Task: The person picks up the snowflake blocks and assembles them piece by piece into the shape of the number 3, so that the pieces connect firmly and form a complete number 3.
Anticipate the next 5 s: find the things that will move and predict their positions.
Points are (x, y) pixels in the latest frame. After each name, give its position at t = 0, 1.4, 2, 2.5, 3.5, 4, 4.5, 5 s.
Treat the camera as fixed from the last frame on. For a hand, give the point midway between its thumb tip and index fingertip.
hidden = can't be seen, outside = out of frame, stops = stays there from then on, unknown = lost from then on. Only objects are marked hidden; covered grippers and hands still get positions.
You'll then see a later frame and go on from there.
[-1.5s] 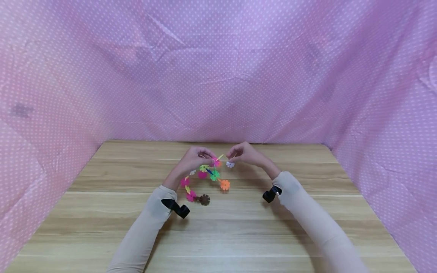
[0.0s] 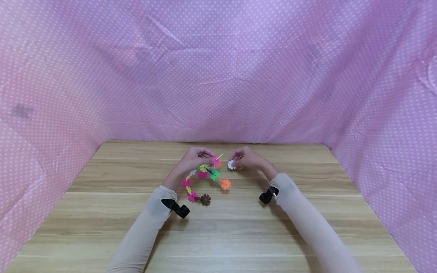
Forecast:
white snowflake block: (231, 165) (224, 153) (223, 155) (222, 155) (221, 155) (219, 153) (213, 152) (213, 151)
right hand: (230, 164) (223, 152) (221, 153) (221, 154) (220, 154) (220, 152) (221, 160) (214, 164)

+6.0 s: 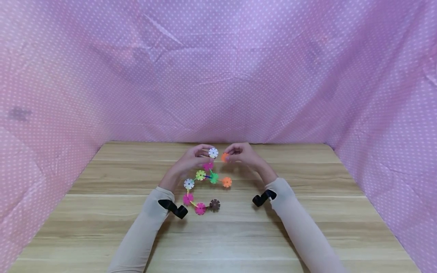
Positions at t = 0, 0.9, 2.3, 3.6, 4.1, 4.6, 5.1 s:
multicolored snowflake block assembly: (201, 175) (201, 176) (198, 179) (189, 178) (181, 177) stops
white snowflake block: (213, 152) (213, 154) (213, 156) (205, 156) (199, 156) stops
orange snowflake block: (225, 157) (222, 151) (221, 154) (212, 155) (205, 155) (207, 158) (209, 158)
left hand: (211, 155) (213, 156) (211, 156) (204, 156) (198, 155) stops
right hand: (223, 158) (222, 151) (219, 156) (215, 157) (207, 172) (198, 178) (203, 179)

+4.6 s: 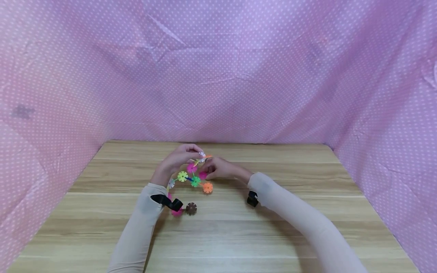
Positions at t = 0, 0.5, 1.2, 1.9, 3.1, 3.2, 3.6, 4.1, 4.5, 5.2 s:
multicolored snowflake block assembly: (182, 177) (183, 176) (190, 176) (190, 176) (190, 176) (190, 176) (189, 175) (190, 174) (192, 173) (199, 178)
white snowflake block: (201, 157) (203, 157) (206, 156) (206, 155) (207, 156) (206, 156) (206, 156) (206, 155) (208, 154) (210, 155)
orange snowflake block: (208, 157) (210, 157) (213, 154) (213, 154) (214, 155) (213, 155) (213, 156) (214, 155) stops
pink snowflake block: (203, 175) (209, 175) (222, 162) (222, 152) (220, 153) (219, 153) (219, 155) (221, 155) (221, 153) (223, 152)
left hand: (200, 156) (202, 157) (205, 156) (205, 155) (208, 156) (208, 156) (208, 156) (209, 155) (209, 154) (213, 154)
right hand: (199, 177) (204, 178) (220, 162) (221, 151) (218, 151) (218, 152) (219, 153) (220, 153) (220, 151) (221, 149)

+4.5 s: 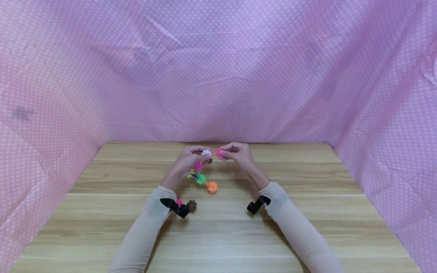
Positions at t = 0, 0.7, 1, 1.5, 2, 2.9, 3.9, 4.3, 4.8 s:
multicolored snowflake block assembly: (191, 174) (198, 179) (194, 182) (189, 182) (186, 181) (185, 182) (200, 184) stops
white snowflake block: (207, 154) (210, 155) (208, 158) (199, 161) (193, 159) (194, 159) (200, 159) stops
orange snowflake block: (214, 154) (216, 153) (212, 155) (206, 156) (200, 154) (200, 155) (205, 156) stops
pink snowflake block: (220, 153) (222, 152) (218, 154) (211, 152) (206, 149) (206, 151) (207, 148) (211, 150) (211, 150)
brown snowflake block: (209, 161) (209, 161) (209, 161) (209, 161) (209, 161) (209, 161) (219, 153) (220, 150) (219, 149)
left hand: (208, 154) (212, 154) (212, 155) (205, 153) (200, 151) (199, 151) (202, 151) stops
right hand: (219, 151) (221, 149) (217, 151) (214, 152) (211, 157) (206, 164) (217, 153) (220, 149) (220, 149)

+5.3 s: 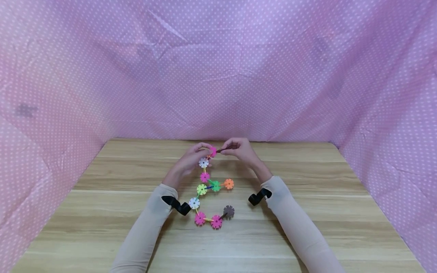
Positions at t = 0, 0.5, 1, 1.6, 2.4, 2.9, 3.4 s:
multicolored snowflake block assembly: (202, 190) (200, 193) (200, 194) (201, 194) (200, 192) (197, 191) (190, 191)
white snowflake block: (203, 162) (201, 165) (201, 165) (202, 166) (200, 163) (197, 163) (188, 162)
orange snowflake block: (209, 158) (206, 160) (206, 160) (208, 160) (205, 158) (202, 158) (193, 156)
pink snowflake block: (213, 152) (210, 154) (210, 154) (211, 154) (208, 153) (206, 153) (197, 151)
brown snowflake block: (221, 150) (218, 153) (218, 153) (219, 153) (217, 150) (215, 151) (205, 149)
left hand: (210, 151) (209, 154) (209, 154) (210, 153) (207, 151) (206, 151) (194, 149)

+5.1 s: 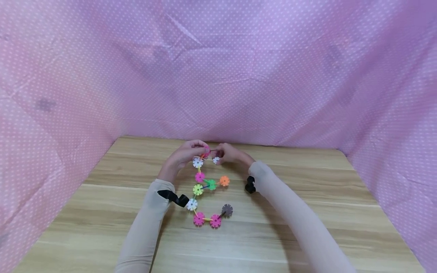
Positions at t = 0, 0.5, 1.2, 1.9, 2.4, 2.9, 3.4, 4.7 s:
multicolored snowflake block assembly: (198, 190) (201, 189) (204, 188) (204, 189) (204, 190) (205, 190) (206, 189) (216, 175)
white snowflake block: (198, 162) (203, 162) (207, 162) (209, 163) (208, 164) (210, 163) (210, 163) (225, 151)
orange snowflake block: (202, 157) (207, 158) (212, 158) (214, 160) hidden hidden hidden (231, 147)
pink snowflake block: (206, 152) (211, 151) (215, 150) (217, 151) (217, 151) (218, 152) (218, 152) (236, 143)
brown snowflake block: (214, 150) (219, 151) (224, 151) (225, 153) (224, 154) (226, 153) (226, 152) (242, 145)
white snowflake block: (216, 160) (228, 165) (232, 152) (232, 154) (231, 155) (232, 154) (231, 154) (249, 148)
left hand: (206, 150) (213, 151) (218, 151) (218, 151) (219, 152) (220, 152) (220, 151) (207, 176)
right hand: (212, 162) (225, 164) (231, 149) (230, 152) (229, 153) (230, 152) (230, 151) (248, 146)

